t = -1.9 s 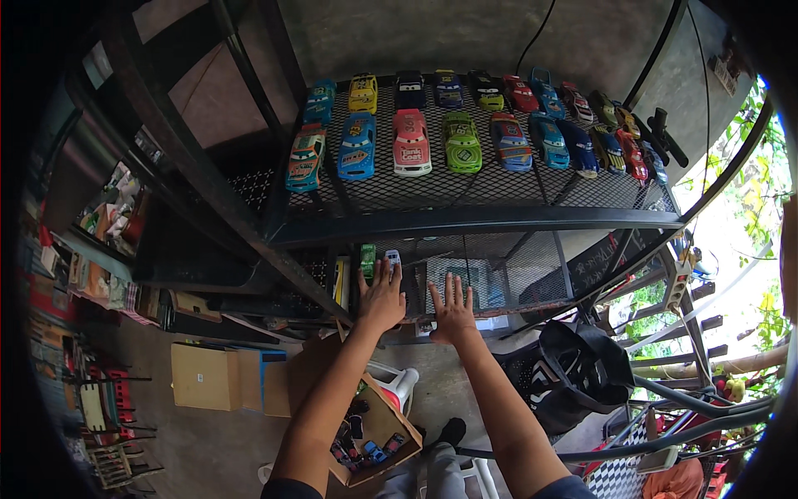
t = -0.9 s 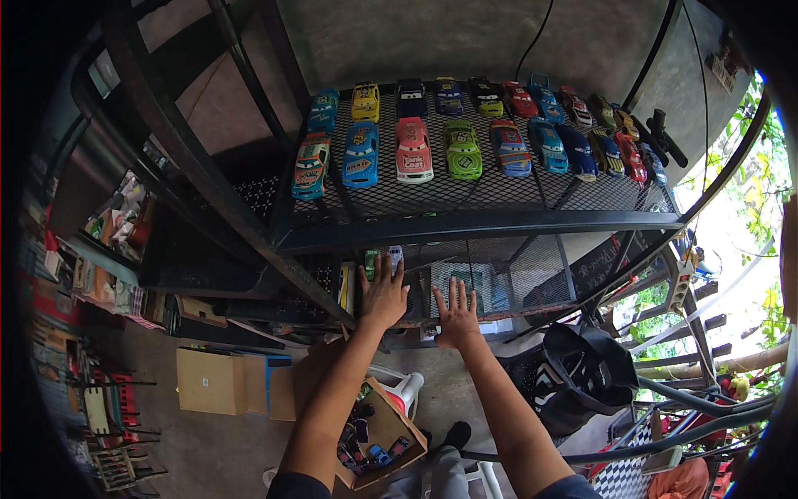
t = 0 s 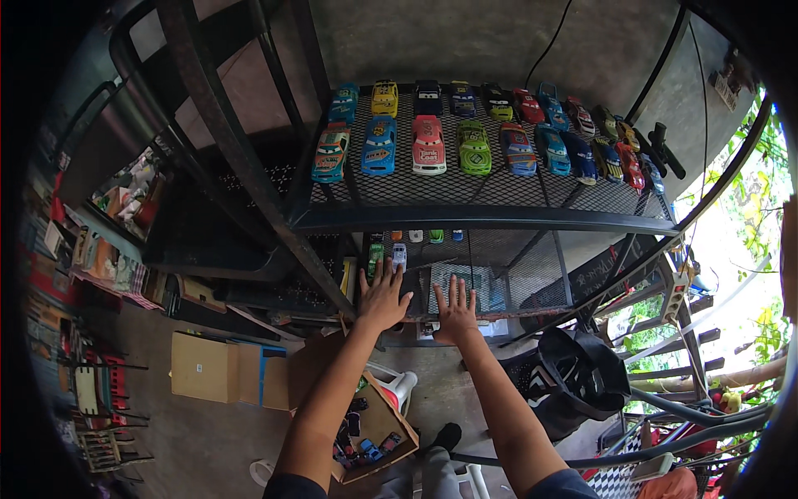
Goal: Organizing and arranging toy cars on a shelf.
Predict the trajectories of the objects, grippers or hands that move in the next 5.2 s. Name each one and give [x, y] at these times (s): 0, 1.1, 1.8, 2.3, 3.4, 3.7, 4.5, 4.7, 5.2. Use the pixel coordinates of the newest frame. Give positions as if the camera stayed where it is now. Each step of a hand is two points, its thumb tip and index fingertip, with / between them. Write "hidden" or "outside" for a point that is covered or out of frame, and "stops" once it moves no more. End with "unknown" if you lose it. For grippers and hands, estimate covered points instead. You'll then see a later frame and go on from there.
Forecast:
left hand: [410, 294]/[398, 264] [417, 317]/[406, 283] [406, 444]/[402, 432] [424, 447]/[415, 443] [357, 452]/[350, 449] [329, 447]/[326, 441] [326, 437]/[325, 433] stops

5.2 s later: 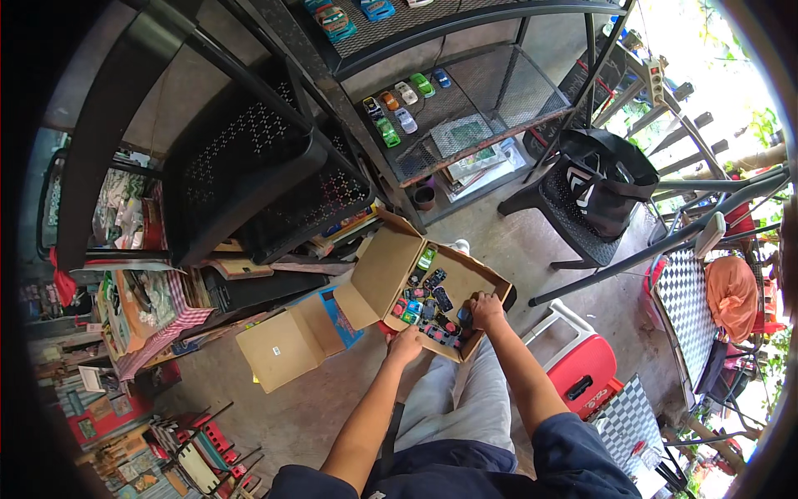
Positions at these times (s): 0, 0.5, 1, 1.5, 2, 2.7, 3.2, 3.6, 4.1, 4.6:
small pink toy car: hidden [456, 319] [461, 323] [451, 348] [425, 332] [499, 328] [606, 269] [639, 236] [658, 220] [648, 162]
left hand: [418, 338]/[415, 328] [415, 337]/[412, 329] [425, 335]/[423, 329] [435, 328]/[445, 321] [407, 318]/[413, 307] [458, 313]/[463, 299] [560, 272]/[558, 255] [588, 246]/[582, 233] [607, 225]/[604, 211] [612, 159]/[603, 145]
right hand: [472, 318]/[472, 304] [462, 324]/[461, 317] [457, 319]/[451, 310] [459, 351]/[442, 316] [448, 325]/[455, 308] [508, 321]/[496, 291] [586, 273]/[573, 244] [624, 244]/[592, 207] [638, 230]/[617, 202] [616, 196]/[607, 175]

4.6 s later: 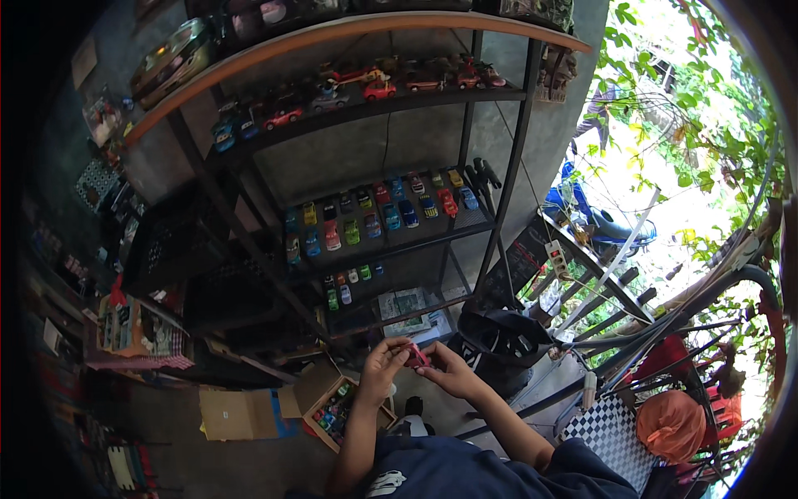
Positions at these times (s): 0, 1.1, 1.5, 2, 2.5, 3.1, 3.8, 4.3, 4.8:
small pink toy car: [418, 356] [422, 320] [391, 314] [366, 313] [364, 309] [362, 298] [359, 293] stops
left hand: [405, 352]/[408, 342] [414, 322]/[410, 318] [397, 330]/[383, 318] [371, 326]/[362, 313] [363, 332]/[356, 316] [367, 336]/[353, 318] unknown
right hand: [417, 371]/[419, 358] [428, 342]/[418, 304] [399, 333]/[392, 307] [373, 326]/[369, 302] [373, 321]/[369, 296] [370, 310]/[364, 291] [366, 304]/[361, 286] stops

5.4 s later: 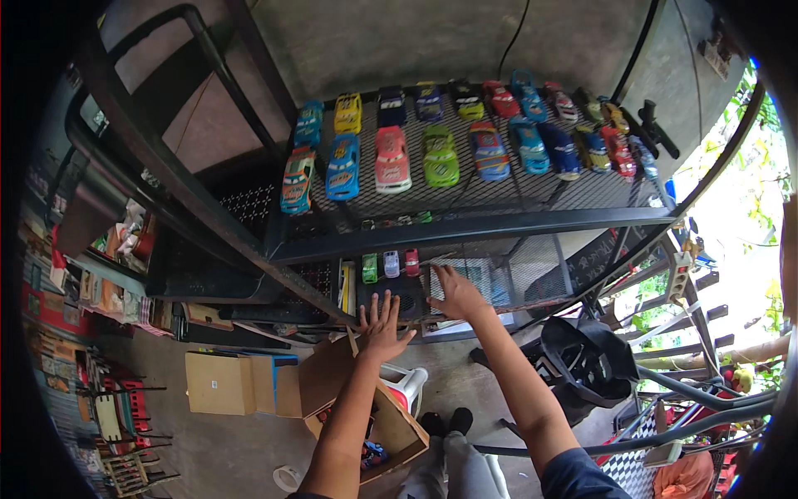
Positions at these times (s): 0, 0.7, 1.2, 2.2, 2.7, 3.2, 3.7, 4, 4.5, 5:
small white and black toy car: hidden hidden hidden hidden hidden [373, 418] [372, 419] [353, 440] [333, 468] [402, 487]
small bright blue toy car: [374, 449] [374, 449] [374, 449] [374, 449] [371, 440] [377, 442] [373, 442] [374, 460] outside outside
left hand: [412, 332]/[396, 296] [398, 423]/[390, 424] [366, 453]/[363, 453] [351, 433]/[351, 431] [368, 425]/[367, 417] [382, 427]/[365, 409] [373, 426]/[371, 416] [353, 443]/[361, 436] [325, 484]/[345, 462] [380, 496]/[398, 475]
right hand: [433, 299]/[438, 264] [498, 419]/[495, 402] [477, 455]/[477, 443] [386, 447]/[395, 434] [375, 445]/[383, 432] [376, 445]/[383, 436] [374, 448]/[382, 439] [378, 462]/[387, 455] [361, 498]/[371, 486] outside/[463, 493]

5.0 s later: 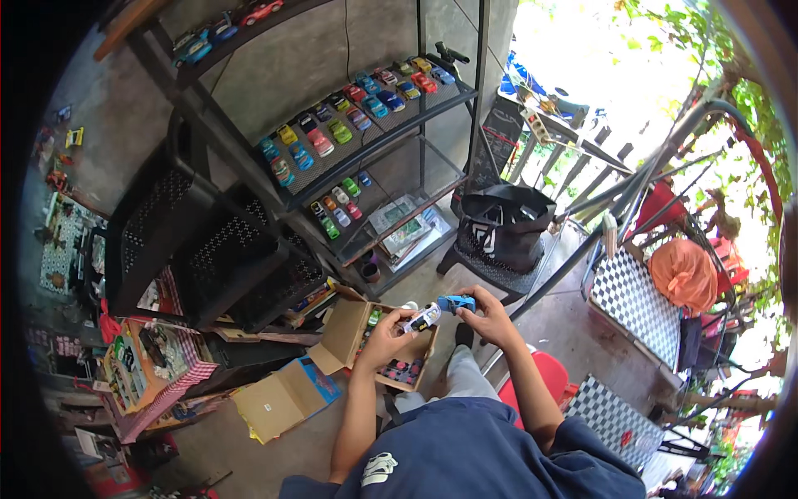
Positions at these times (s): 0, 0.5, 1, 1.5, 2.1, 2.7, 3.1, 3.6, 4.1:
small white and black toy car: [424, 319] [463, 261] [457, 251] [449, 251] [445, 229] [427, 241] [400, 238] [379, 223] [376, 223]
small bright blue toy car: [456, 303] [490, 251] [478, 235] [464, 240] [459, 218] [434, 225] [408, 226] [387, 213] [386, 212]
left hand: [415, 334]/[416, 313] [456, 259]/[455, 249] [444, 245]/[447, 239] [436, 243]/[440, 239] [438, 223]/[433, 223] [426, 242]/[417, 238] [404, 247]/[390, 235] [383, 230]/[368, 218] [383, 234]/[368, 224]
right hand: [459, 312]/[458, 295] [492, 263]/[478, 238] [477, 237]/[464, 226] [461, 242]/[453, 236] [460, 229]/[452, 213] [437, 235]/[428, 224] [412, 235]/[403, 222] [391, 218]/[385, 204] [400, 224]/[385, 201]

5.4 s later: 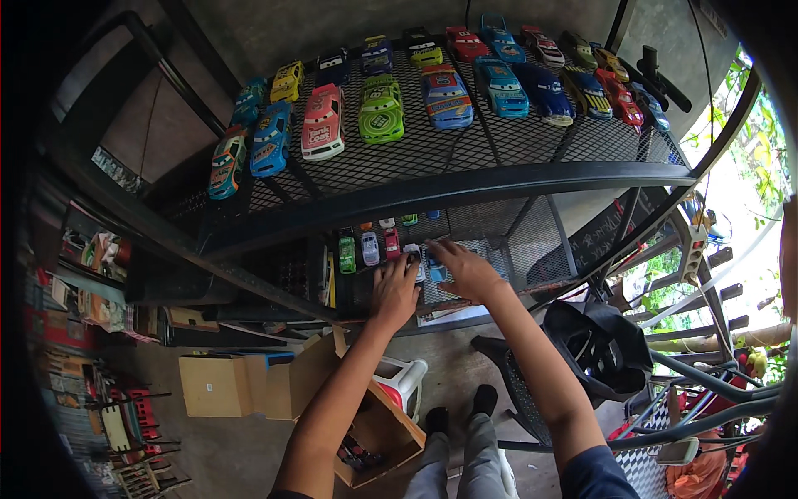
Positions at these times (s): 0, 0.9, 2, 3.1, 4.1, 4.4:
small bright blue toy car: [436, 264] [436, 241] [437, 238] [437, 238] hidden hidden
left hand: [416, 289]/[414, 258] [412, 267]/[415, 246] [408, 325]/[401, 295] [541, 326]/[547, 294] [589, 172]/[565, 119] [588, 169]/[564, 115]
right hand: [444, 280]/[437, 238] [443, 258]/[441, 219] [491, 326]/[499, 294] [648, 321]/[653, 241] [638, 184]/[609, 113] [622, 176]/[595, 110]

